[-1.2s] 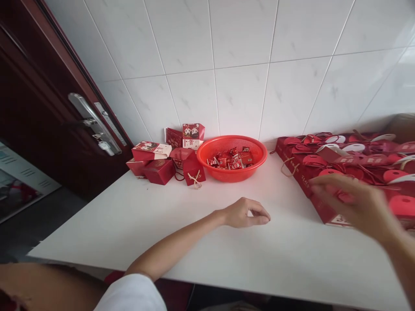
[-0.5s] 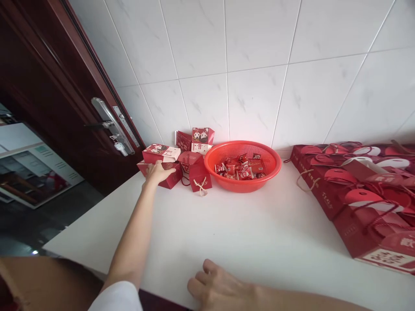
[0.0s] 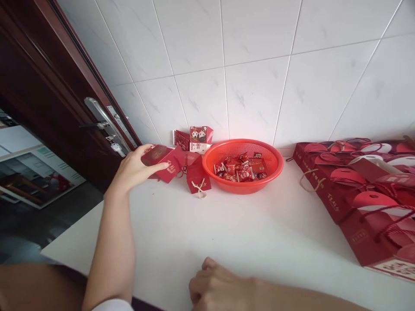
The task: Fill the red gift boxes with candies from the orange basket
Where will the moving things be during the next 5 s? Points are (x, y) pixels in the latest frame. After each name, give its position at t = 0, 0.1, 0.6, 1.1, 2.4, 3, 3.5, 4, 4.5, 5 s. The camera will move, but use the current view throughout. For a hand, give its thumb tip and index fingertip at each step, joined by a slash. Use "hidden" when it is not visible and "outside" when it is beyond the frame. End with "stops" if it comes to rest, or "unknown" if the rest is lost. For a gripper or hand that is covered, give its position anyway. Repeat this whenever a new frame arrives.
red gift box with cord handles: (163, 162) (180, 153) (247, 171) (244, 192) (252, 227) (244, 235) (246, 229) (245, 224) stops
dark red tassel cord: hidden hidden hidden hidden hidden (216, 239) (217, 234) (215, 231) (216, 229) (216, 226)
left hand: (167, 164)/(153, 147) (175, 165)/(159, 134) (244, 199)/(234, 172) (225, 184)/(222, 166) (252, 217)/(263, 199) (249, 210)/(241, 203) (233, 220)/(244, 195) (231, 218)/(243, 192) (227, 227)/(240, 192) (232, 180)/(236, 173)
right hand: outside (185, 303)/(189, 291) (263, 166)/(256, 165) (264, 185)/(251, 173) (261, 202)/(259, 208) (260, 210)/(259, 216) (263, 202)/(259, 204) (258, 204)/(255, 205) (267, 242)/(247, 199) (264, 216)/(251, 181)

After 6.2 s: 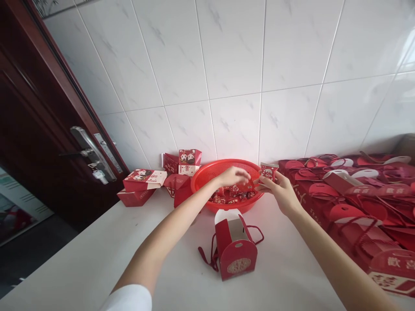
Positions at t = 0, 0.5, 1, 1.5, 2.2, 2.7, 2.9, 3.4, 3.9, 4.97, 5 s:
bunch of red candy packets: (268, 174) (265, 179) (266, 181) (261, 187) (269, 183) (268, 184) (262, 187) (258, 187) (265, 184) (269, 185) (270, 185)
left hand: (247, 183)/(252, 184) (231, 197)/(236, 194) (240, 189)/(245, 180) (246, 177)/(247, 168) (223, 201)/(233, 192) (220, 175)/(225, 172) (237, 178)/(238, 171) (245, 180)/(247, 174) (235, 214)/(243, 216) (233, 177)/(236, 174) (233, 177)/(235, 173)
right hand: (257, 175)/(260, 177) (255, 178)/(257, 179) (258, 176)/(258, 180) (257, 178)/(252, 180) (264, 172)/(261, 174) (262, 175)/(260, 175) (257, 179)/(253, 178) (252, 182)/(248, 181) (259, 176)/(257, 177) stops

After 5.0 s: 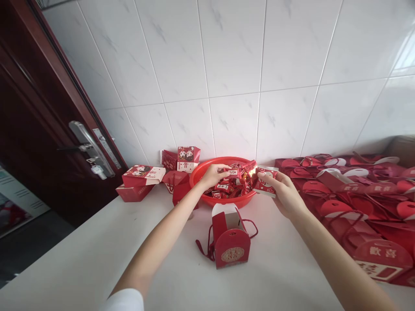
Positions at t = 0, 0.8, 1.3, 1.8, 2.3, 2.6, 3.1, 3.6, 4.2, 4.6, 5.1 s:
red gift box with cord handles: (230, 238) (230, 241) (233, 240) (234, 241) (236, 240) (236, 241) (236, 240) (235, 240) (234, 242) (237, 242) (246, 259)
bunch of red candy packets: (265, 181) (253, 192) (235, 206) (232, 214) (242, 210) (237, 210) (237, 232) (234, 238) hidden hidden hidden
small red wrapped candy: (232, 173) (231, 203) (233, 218) (236, 237) (236, 237) (236, 237) hidden hidden hidden hidden hidden
left hand: (230, 174)/(232, 170) (229, 212)/(220, 203) (215, 216)/(221, 218) (232, 250)/(228, 228) (234, 258)/(225, 226) (234, 259)/(227, 228) (235, 261)/(229, 224) (235, 261)/(228, 225) (237, 242)/(234, 201) (229, 217)/(228, 217) (249, 250)/(243, 235)
right hand: (257, 172)/(255, 172) (244, 191)/(241, 189) (233, 213)/(231, 207) (234, 216)/(232, 216) (239, 212)/(242, 217) (239, 211)/(243, 209) (241, 221)/(232, 216) unknown

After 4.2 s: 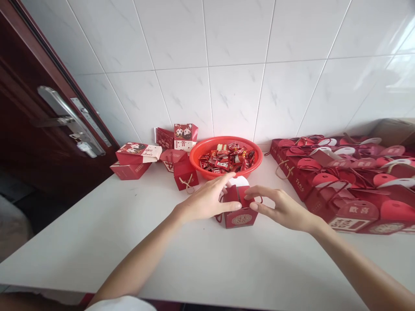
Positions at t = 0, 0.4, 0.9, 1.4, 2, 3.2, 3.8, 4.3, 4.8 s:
red gift box with cord handles: (239, 206) (240, 207) (248, 220) (251, 213) (253, 209) (266, 203) (267, 202) (270, 204) (271, 204)
dark red tassel cord: (220, 227) (220, 227) (220, 227) (220, 227) (225, 221) (217, 208) hidden hidden hidden
left hand: (242, 206)/(236, 174) (232, 187)/(230, 189) (252, 212)/(245, 202) (252, 216)/(251, 202) (228, 209)/(233, 207) (206, 201)/(206, 202) (256, 177)/(241, 188) (272, 182)/(265, 185) (275, 189)/(275, 183)
right hand: (250, 204)/(245, 201) (253, 208)/(247, 204) (256, 206)/(255, 192) (268, 189)/(274, 201) (262, 204)/(263, 208) (277, 198)/(273, 197) (279, 192)/(277, 189) (288, 184)/(283, 186) (288, 183)/(285, 183)

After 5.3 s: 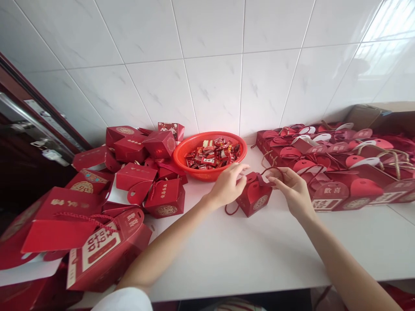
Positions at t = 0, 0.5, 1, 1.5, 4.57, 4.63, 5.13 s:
left hand: (244, 179)/(251, 170) (236, 188)/(238, 175) (251, 166)/(258, 157) (248, 179)/(259, 164) (266, 267)/(277, 280) (266, 265)/(276, 278) (207, 198)/(215, 186)
right hand: (269, 176)/(271, 173) (259, 184)/(261, 184) (256, 174)/(257, 181) (250, 173)/(251, 180) (401, 138)/(393, 138) (361, 141)/(357, 142) (232, 208)/(231, 214)

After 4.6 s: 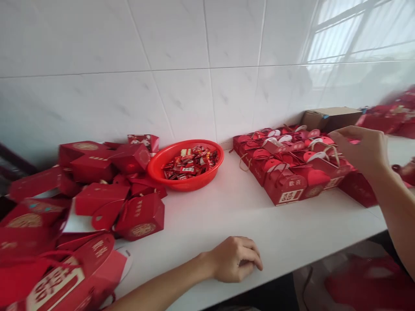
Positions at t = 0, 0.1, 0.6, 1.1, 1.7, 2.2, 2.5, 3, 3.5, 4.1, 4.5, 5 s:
red gift box with white-lined flaps: (96, 209) (96, 209) (96, 209) (99, 211) (198, 207) (200, 205) (200, 207) (193, 219) (193, 215) (198, 214) stops
left hand: (250, 266)/(260, 276) (249, 264)/(259, 274) (185, 209)/(193, 195) (74, 211)/(82, 189) (184, 176)/(199, 171) (187, 177)/(201, 176) (198, 186)/(209, 189) (191, 204)/(192, 186) (188, 191)/(196, 192) (192, 212)/(198, 187) (186, 225)/(203, 184) (182, 229)/(200, 185)
right hand: (332, 136)/(328, 137) (306, 141)/(305, 142) (213, 214)/(213, 221) (214, 218)/(214, 226) (198, 217)/(203, 223) (211, 178)/(211, 184) (206, 211)/(204, 205) (214, 216)/(224, 217) (214, 218)/(217, 211) (217, 225)/(201, 217) (215, 222)/(216, 183) (215, 223)/(211, 189)

